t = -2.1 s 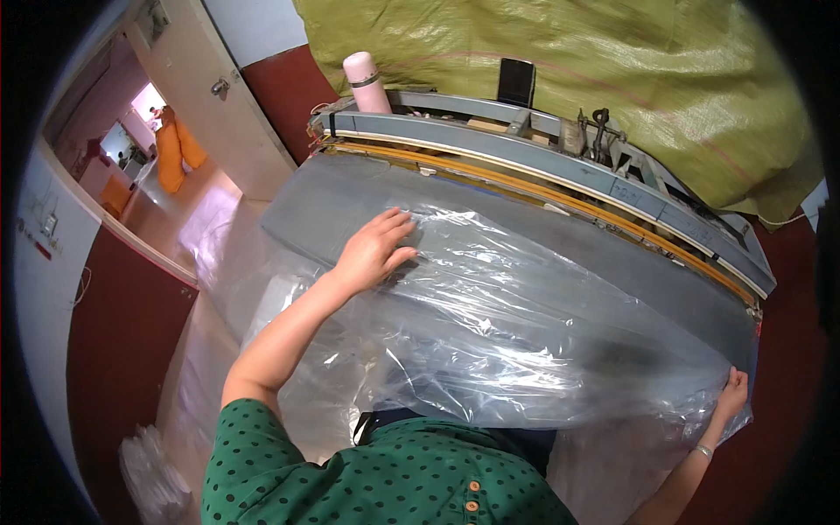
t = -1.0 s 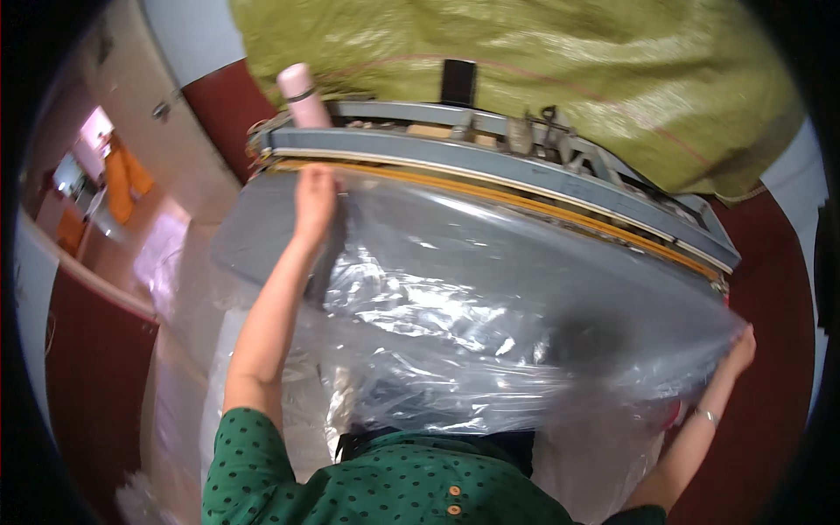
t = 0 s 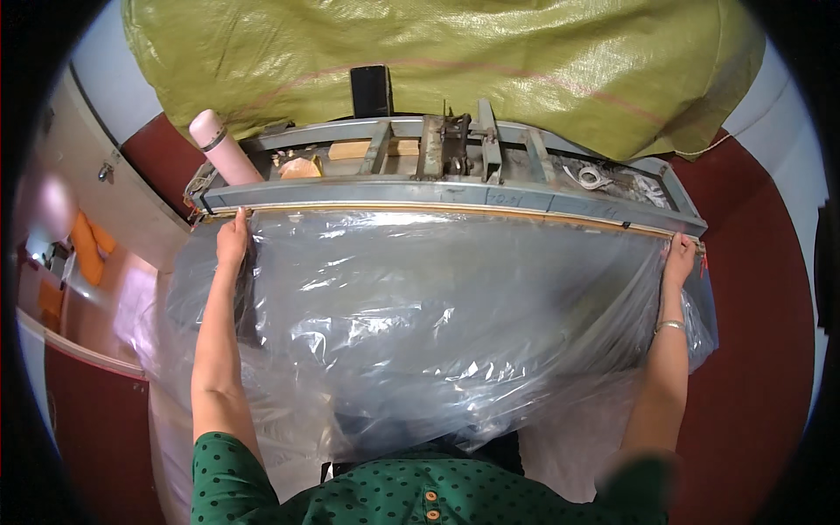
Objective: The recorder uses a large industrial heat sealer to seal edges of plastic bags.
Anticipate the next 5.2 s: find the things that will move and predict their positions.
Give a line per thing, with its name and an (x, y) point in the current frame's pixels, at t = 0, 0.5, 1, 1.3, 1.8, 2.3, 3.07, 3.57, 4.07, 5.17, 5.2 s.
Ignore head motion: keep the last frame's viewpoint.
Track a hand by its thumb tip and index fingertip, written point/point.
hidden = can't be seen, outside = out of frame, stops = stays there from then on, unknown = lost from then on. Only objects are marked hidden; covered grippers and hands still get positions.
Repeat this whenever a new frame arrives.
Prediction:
large clear plastic bag: (440, 322) (436, 364) (391, 405) (353, 385) (387, 327) (393, 367) (394, 334) (400, 344) (412, 334) (455, 329) (461, 327)
left hand: (243, 213)/(245, 233) (367, 257)/(370, 263) (389, 321)/(381, 311) (401, 340)/(389, 326) (464, 403)/(474, 351) (241, 404)/(250, 397) (249, 264)/(241, 243) (299, 269)/(294, 264) (311, 234)/(304, 228) (249, 213)/(250, 221) (243, 216)/(244, 223)
right hand: (678, 236)/(679, 238) (739, 308)/(744, 306) (408, 328)/(401, 307) (429, 272)/(418, 276) (624, 238)/(613, 245) (676, 279)/(674, 281) (705, 305)/(706, 312) (705, 305)/(707, 310) (725, 322)/(721, 318) (687, 249)/(685, 251) (681, 243)/(679, 246)

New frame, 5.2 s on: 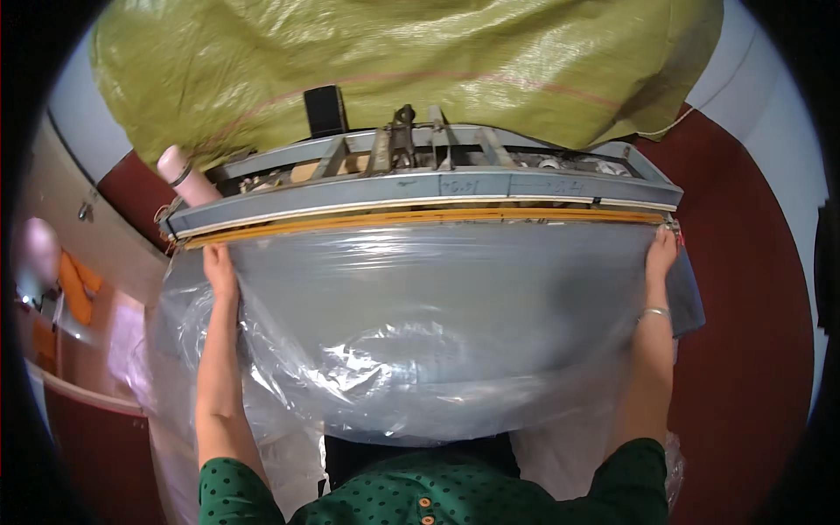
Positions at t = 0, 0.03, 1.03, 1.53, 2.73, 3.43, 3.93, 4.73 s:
large clear plastic bag: (433, 335) (439, 332) (370, 330) (354, 355) (376, 347) (399, 358) (422, 328) (419, 322)
left hand: (228, 237)/(230, 244) (223, 240)/(225, 247) (193, 260)/(190, 258) (218, 350)/(213, 333) (233, 274)/(223, 259) (272, 261)/(266, 257) (220, 243)/(222, 247) (213, 240)/(228, 251)
right hand: (670, 229)/(669, 232) (663, 224)/(662, 228) (532, 192)/(540, 178) (616, 267)/(620, 270) (651, 283)/(656, 288) (697, 311)/(693, 316) (641, 227)/(643, 230) (642, 217)/(642, 221)

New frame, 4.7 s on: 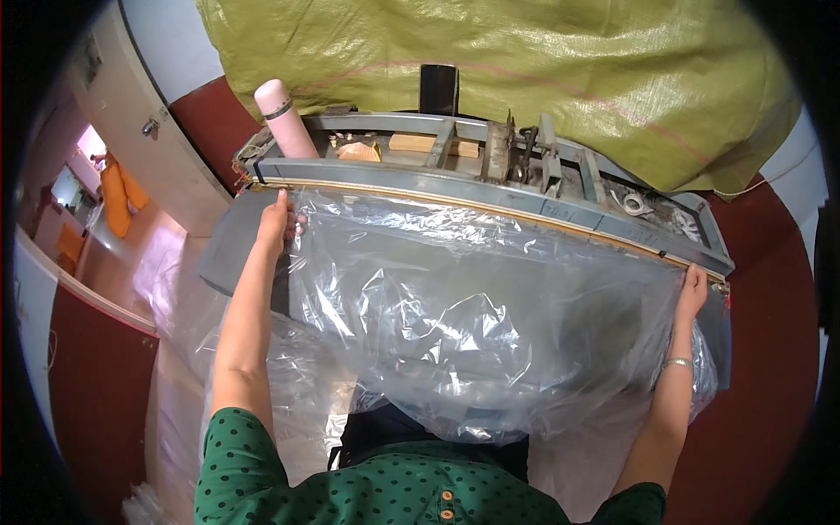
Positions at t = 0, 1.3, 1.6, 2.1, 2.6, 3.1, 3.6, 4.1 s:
large clear plastic bag: (479, 315) (463, 372) (361, 330) (384, 305) (376, 316) (382, 305) (378, 303) (350, 314)
left hand: (280, 189)/(293, 203) (301, 377)/(305, 374) (145, 229)/(140, 227) (250, 231)/(222, 212) (232, 242)/(228, 240) (257, 217)/(241, 205) (221, 229)/(214, 227) (235, 346)/(236, 342)
right hand: (690, 267)/(689, 270) (616, 228)/(609, 227) (704, 300)/(704, 300) (714, 320)/(716, 326) (711, 319)/(713, 324) (714, 321)/(717, 327) (707, 312)/(714, 317) (694, 263)/(702, 252)

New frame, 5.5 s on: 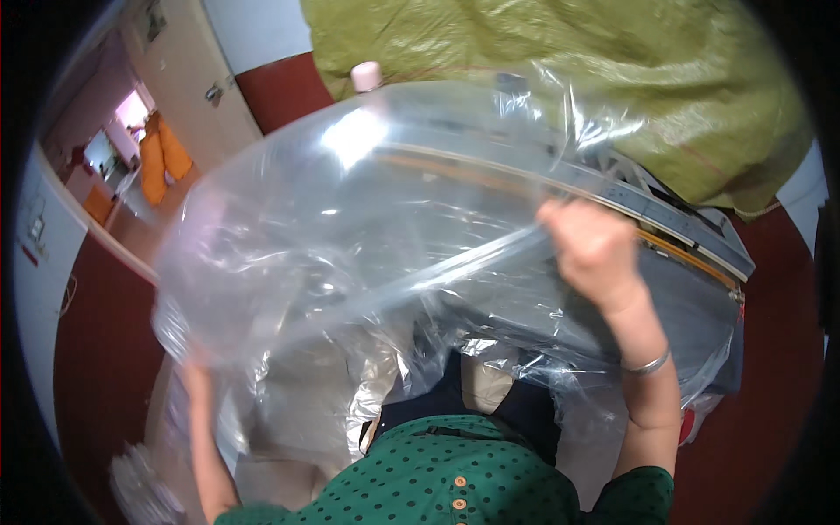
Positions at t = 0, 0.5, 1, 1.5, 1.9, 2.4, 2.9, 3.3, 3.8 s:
large clear plastic bag: (394, 256) (489, 295) (551, 322) (595, 341) (593, 357) (509, 332) (482, 315) (481, 325) (509, 320)
left hand: (196, 377)/(186, 368) (427, 322)/(452, 281) (628, 264)/(617, 267) (576, 286)/(564, 286) (495, 272)/(490, 268) (273, 201)/(275, 195) (317, 251)/(301, 231) (415, 239)/(419, 219) (405, 200)/(401, 198)
right hand: (574, 224)/(563, 214) (628, 299)/(621, 286) (656, 332)/(664, 306) (684, 300)/(679, 306) (720, 342)/(726, 347) (727, 337)/(729, 338) (728, 337)/(728, 339) (739, 341)/(737, 340) (755, 343)/(758, 332)

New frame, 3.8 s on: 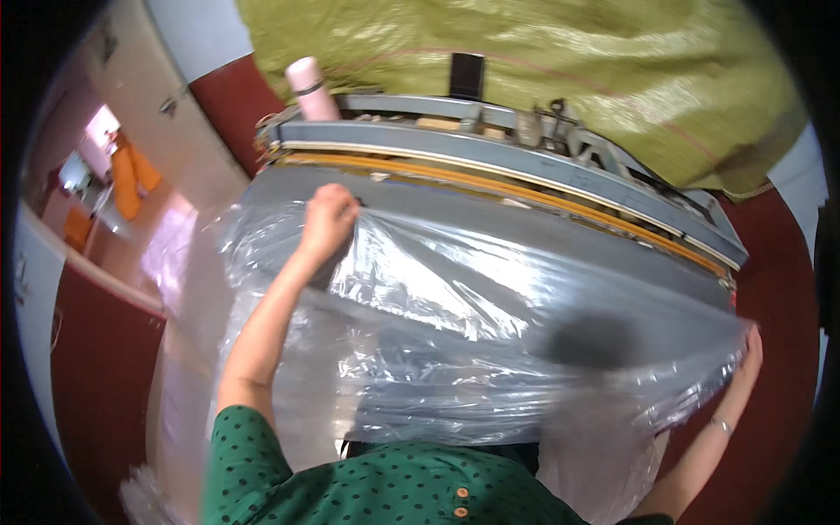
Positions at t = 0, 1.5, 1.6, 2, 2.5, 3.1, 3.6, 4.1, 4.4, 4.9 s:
large clear plastic bag: (472, 328) (427, 294) (425, 304) (468, 335) (462, 328) (461, 328) (468, 321) (500, 306) (501, 302) (512, 302)
left hand: (350, 205)/(347, 203) (277, 200)/(271, 203) (287, 229)/(279, 229) (352, 284)/(339, 249) (333, 225)/(320, 202) (326, 213)/(323, 212) (329, 198)/(326, 202) (306, 165)/(304, 170) (314, 160)/(308, 165) (310, 160)/(310, 163)
right hand: (746, 333)/(748, 321) (561, 231)/(565, 230) (596, 247)/(600, 249) (706, 313)/(707, 319) (708, 316)/(709, 323) (708, 316)/(708, 323) (723, 316)/(719, 317) (701, 264)/(698, 270) (704, 260)/(703, 268) (726, 279)/(731, 279)

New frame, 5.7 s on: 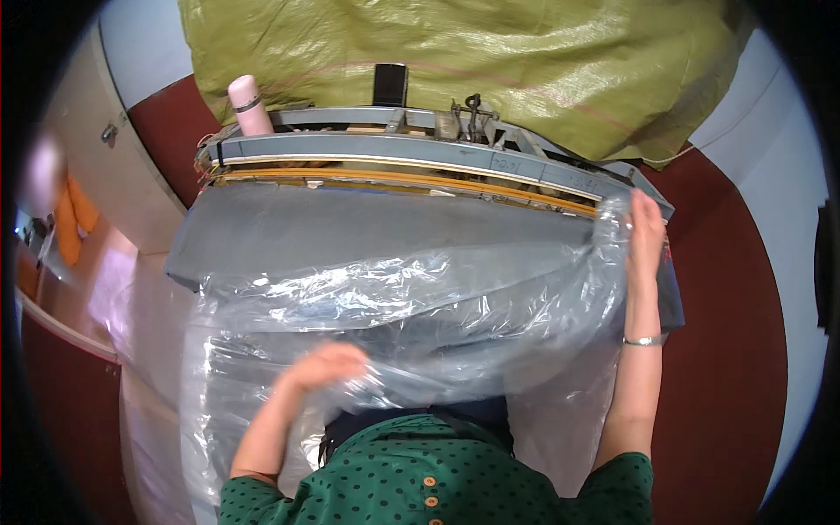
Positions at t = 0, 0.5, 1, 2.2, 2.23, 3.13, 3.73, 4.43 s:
large clear plastic bag: (446, 335) (355, 300) (387, 304) (298, 344) (303, 328) (436, 293) (483, 326) (481, 326)
left hand: (358, 364)/(364, 365) (381, 309)/(357, 204) (375, 203)/(359, 211) (122, 265)/(117, 262) (117, 243)/(111, 242) (217, 182)/(214, 177) (582, 393)/(587, 380) (214, 307)/(252, 279)
right hand: (638, 195)/(633, 193) (448, 133)/(418, 155) (429, 202)/(419, 177) unknown

